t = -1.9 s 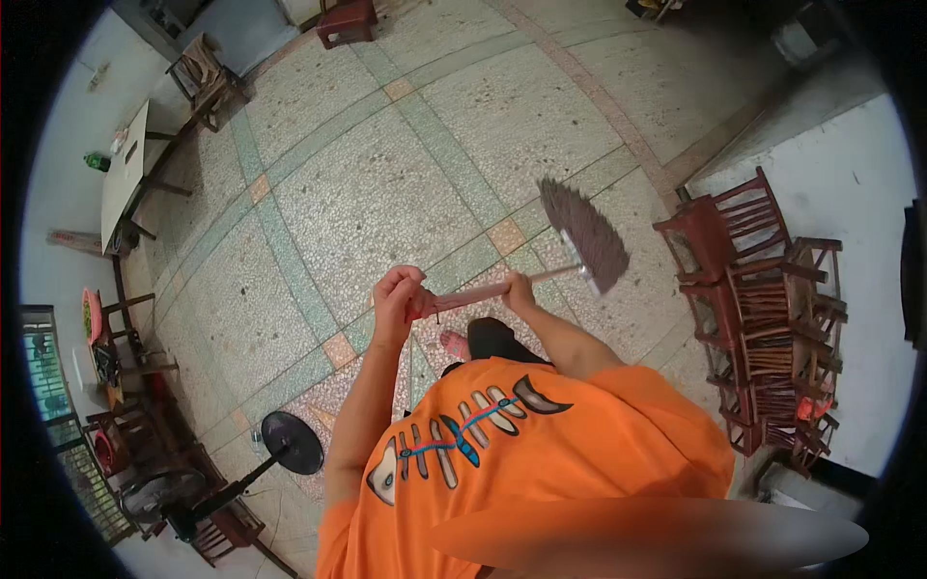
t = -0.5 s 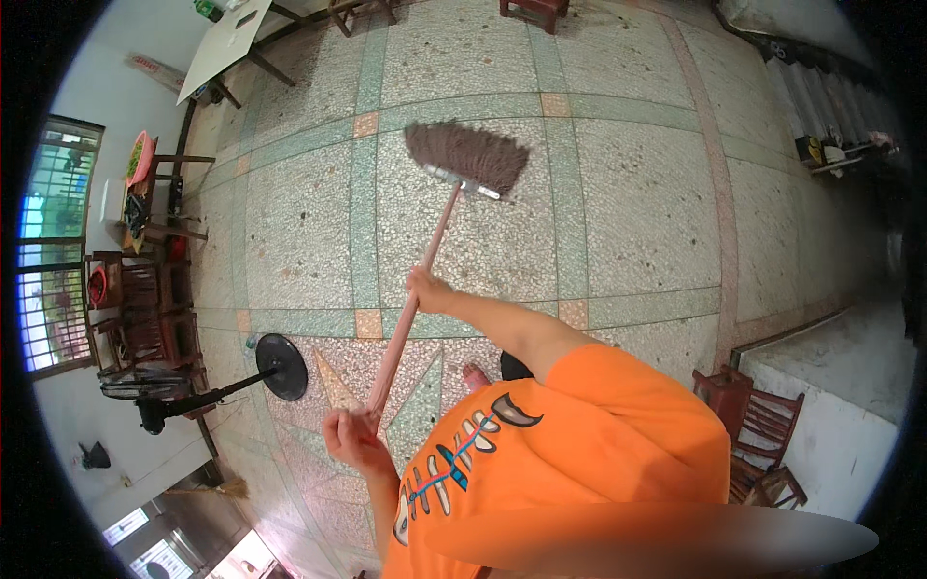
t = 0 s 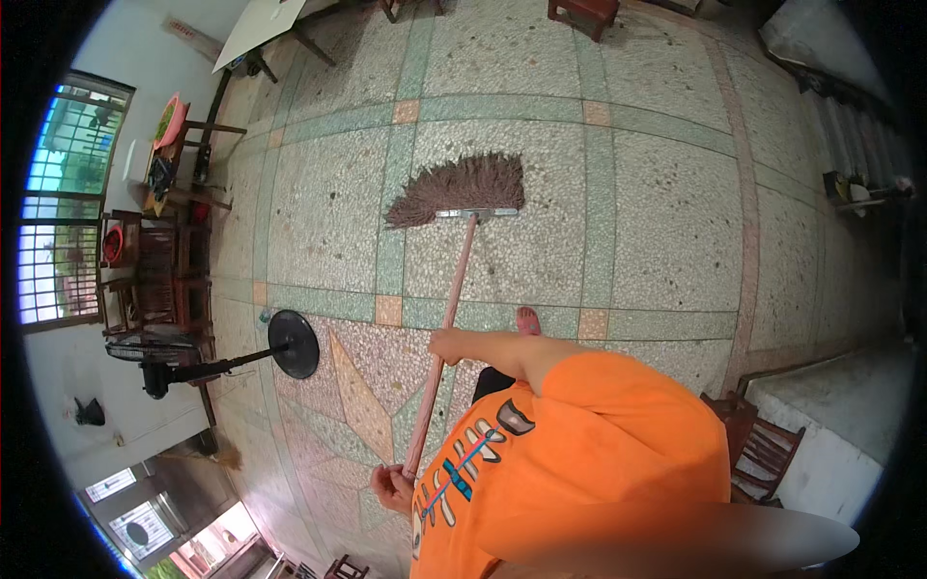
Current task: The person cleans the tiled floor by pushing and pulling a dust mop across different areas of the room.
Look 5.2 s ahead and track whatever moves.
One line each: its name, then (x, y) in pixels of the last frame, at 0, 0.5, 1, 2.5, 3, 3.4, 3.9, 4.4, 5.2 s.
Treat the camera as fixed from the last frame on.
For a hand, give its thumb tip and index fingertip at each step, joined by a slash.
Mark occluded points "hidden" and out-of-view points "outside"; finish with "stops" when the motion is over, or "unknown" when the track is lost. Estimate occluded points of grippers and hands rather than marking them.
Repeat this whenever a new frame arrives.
string mop with pink handle: (465, 256) (518, 227) (613, 263) (745, 225) (709, 237) (743, 229) (789, 211) (774, 227) (706, 254)
left hand: (390, 476)/(378, 469) (391, 380)/(388, 364) (438, 327)/(432, 324) (663, 249)/(658, 258) (595, 289)/(599, 289) (657, 264)/(657, 272) (748, 231)/(745, 235) (700, 265)/(693, 269) (597, 319)/(585, 313)
right hand: (449, 361)/(440, 354) (473, 296)/(473, 283) (509, 305)/(521, 289) (657, 261)/(663, 239) (592, 279)/(592, 267) (650, 267)/(654, 247) (731, 281)/(739, 263) (708, 275)/(712, 256) (621, 303)/(614, 296)

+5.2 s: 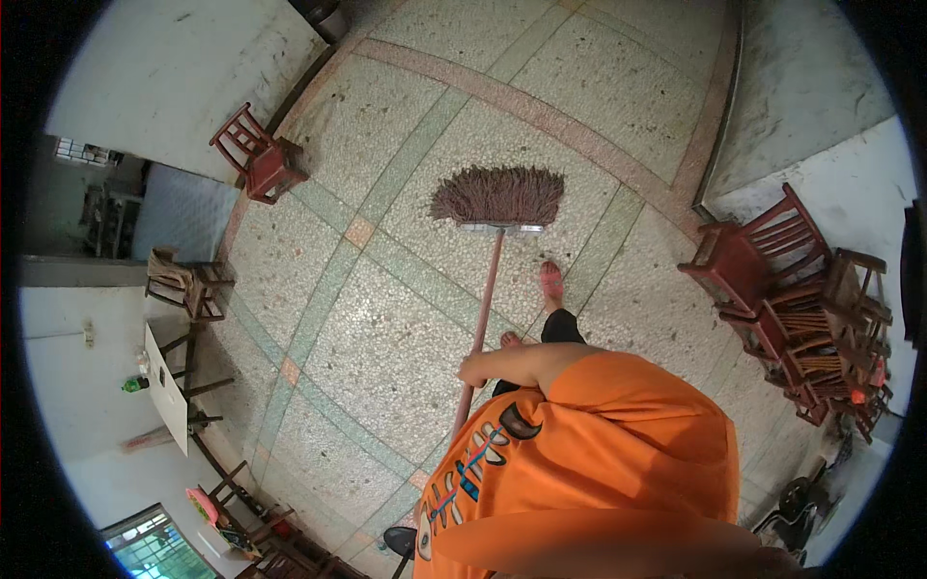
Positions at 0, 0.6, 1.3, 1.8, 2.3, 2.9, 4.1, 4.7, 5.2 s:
string mop with pink handle: (494, 265) (572, 156) (612, 181) (601, 251) (655, 194) (719, 124) (661, 185) (711, 97) (721, 78)
left hand: (432, 461)/(426, 461) (484, 323)/(477, 316) (511, 344)/(499, 337) (461, 449)/(455, 450) (533, 329)/(524, 323) (656, 191)/(646, 185) (564, 332)/(550, 335) (681, 160)/(670, 157) (711, 128)/(710, 128)
right hand: (482, 380)/(475, 379) (531, 245)/(527, 231) (560, 276)/(555, 269) (525, 376)/(524, 371) (577, 274)/(570, 264) (680, 191)/(676, 165) (599, 291)/(589, 285) (673, 146)/(671, 137) (686, 120)/(690, 125)

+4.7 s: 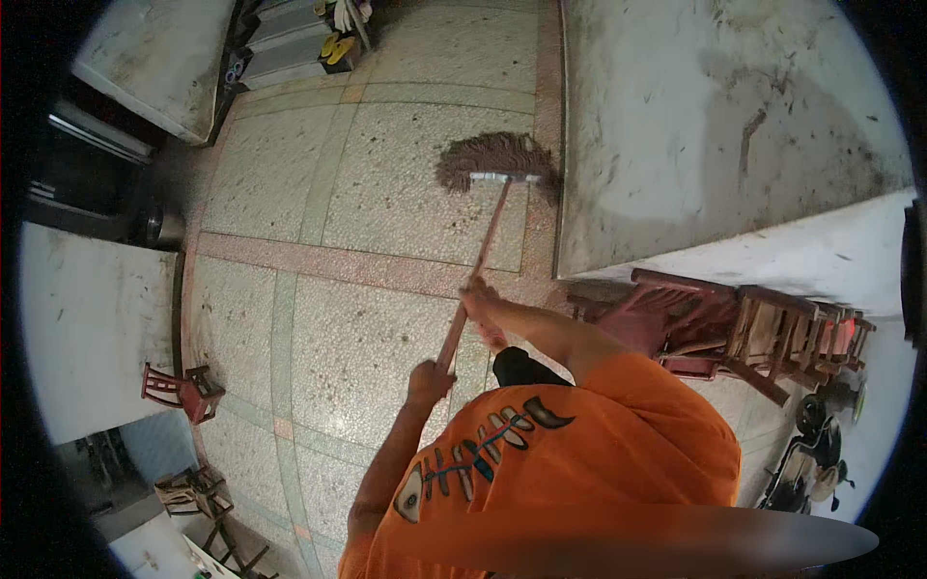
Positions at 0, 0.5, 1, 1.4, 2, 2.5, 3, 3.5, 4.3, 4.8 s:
string mop with pink handle: (497, 214) (504, 173) (471, 235) (463, 243) (473, 164) (497, 88) (486, 88) (460, 139) (474, 68) (485, 14)
left hand: (454, 375)/(441, 377) (486, 304)/(483, 306) (424, 412)/(431, 404) (413, 411)/(419, 402) (424, 289)/(430, 296) (479, 148)/(482, 152) (448, 194)/(454, 198) (391, 285)/(400, 283) (419, 159)/(428, 164) (458, 65)/(466, 66)
right hand: (467, 309)/(465, 292) (475, 263)/(486, 255) (428, 343)/(434, 351) (421, 353)/(429, 360) (432, 259)/(440, 267) (476, 141)/(478, 148) (456, 173)/(456, 185) (420, 252)/(423, 259) (434, 148)/(444, 154) (462, 65)/(458, 72)

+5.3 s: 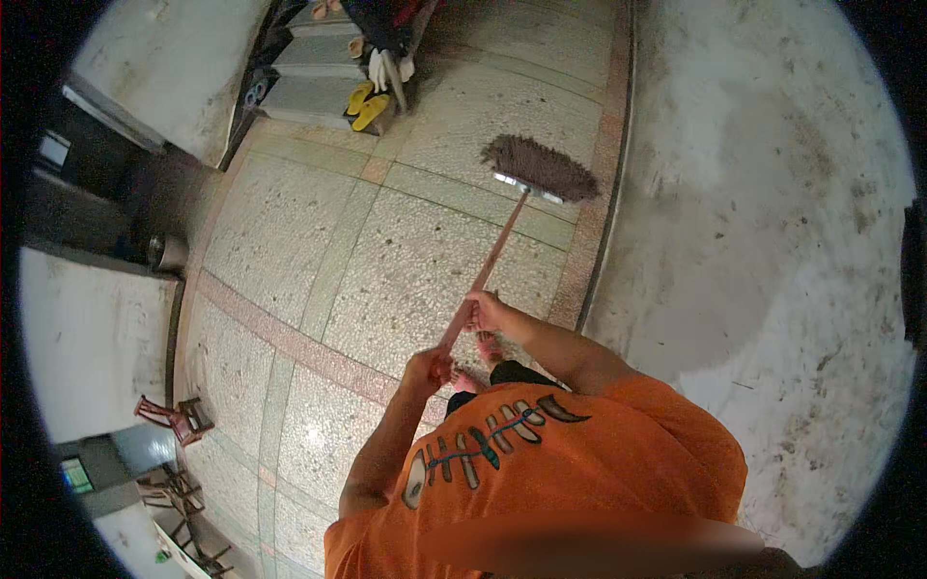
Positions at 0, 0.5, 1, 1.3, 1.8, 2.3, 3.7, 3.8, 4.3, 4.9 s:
string mop with pink handle: (511, 221) (447, 319) (440, 308) (443, 246) (449, 137) (432, 163) (335, 275) (331, 262) (317, 219) (269, 189)
left hand: (440, 349)/(447, 352) (406, 509)/(415, 505) (412, 482)/(420, 478) (407, 441)/(415, 436) (440, 231)/(445, 234) (414, 275)/(421, 278) (400, 395)/(410, 389) (394, 358)/(404, 354) (381, 288)/(390, 287) (309, 239)/(315, 237)
right hand: (466, 293)/(461, 307) (421, 427)/(426, 433) (431, 432)/(427, 431) (429, 364)/(431, 368) (444, 212)/(442, 220) (430, 238)/(428, 249) (386, 358)/(390, 363) (383, 338)/(386, 340) (377, 288)/(379, 288) (314, 243)/(317, 245)

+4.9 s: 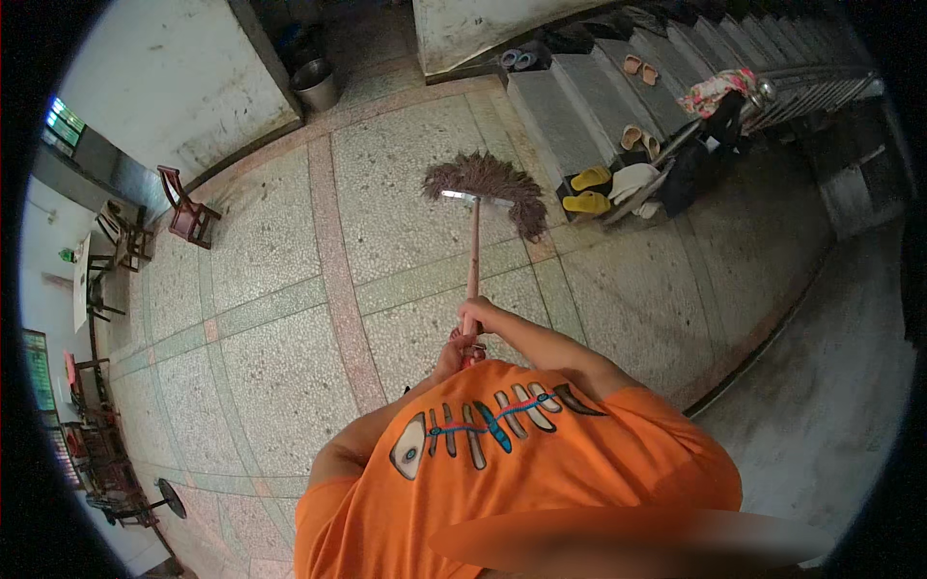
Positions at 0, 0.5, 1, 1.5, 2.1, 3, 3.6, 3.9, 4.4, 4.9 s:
string mop with pink handle: (475, 229) (464, 183) (465, 127) (456, 110) (389, 174) (357, 213) (415, 135) (411, 146) (337, 229) (326, 318)
left hand: (471, 337)/(479, 342) (449, 268)/(457, 273) (452, 186)/(453, 193) (435, 155)/(443, 159) (375, 288)/(389, 295) (333, 349)/(316, 348) (355, 192)/(353, 189) (352, 205)/(350, 203) (320, 357)/(314, 353) (440, 482)/(432, 482)
right hand: (461, 312)/(461, 315) (446, 261)/(448, 264) (446, 197)/(448, 202) (448, 156)/(450, 163) (392, 262)/(399, 272) (394, 293)/(390, 300) (430, 197)/(426, 193) (429, 206)/(425, 201) (382, 292)/(374, 294) (407, 371)/(404, 373)

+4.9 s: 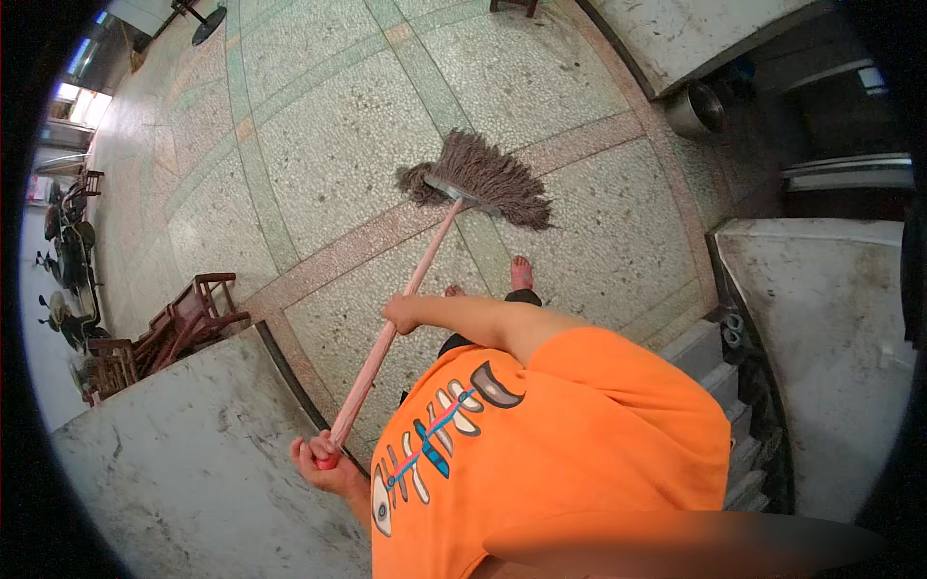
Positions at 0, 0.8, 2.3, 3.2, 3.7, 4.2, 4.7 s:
string mop with pink handle: (439, 236) (620, 185) (430, 177) (488, 95) (584, 60) (589, 103) (466, 123)
left hand: (303, 447)/(300, 438) (502, 199)/(505, 195) (311, 373)/(310, 369) (373, 238)/(372, 235) (498, 75)/(496, 73) (466, 93)/(465, 86) (338, 243)/(332, 234)
right hand: (402, 326)/(400, 319) (556, 216)/(555, 211) (405, 268)/(401, 264) (453, 184)/(450, 180) (543, 107)/(541, 102) (533, 155)/(532, 147) (436, 202)/(431, 197)

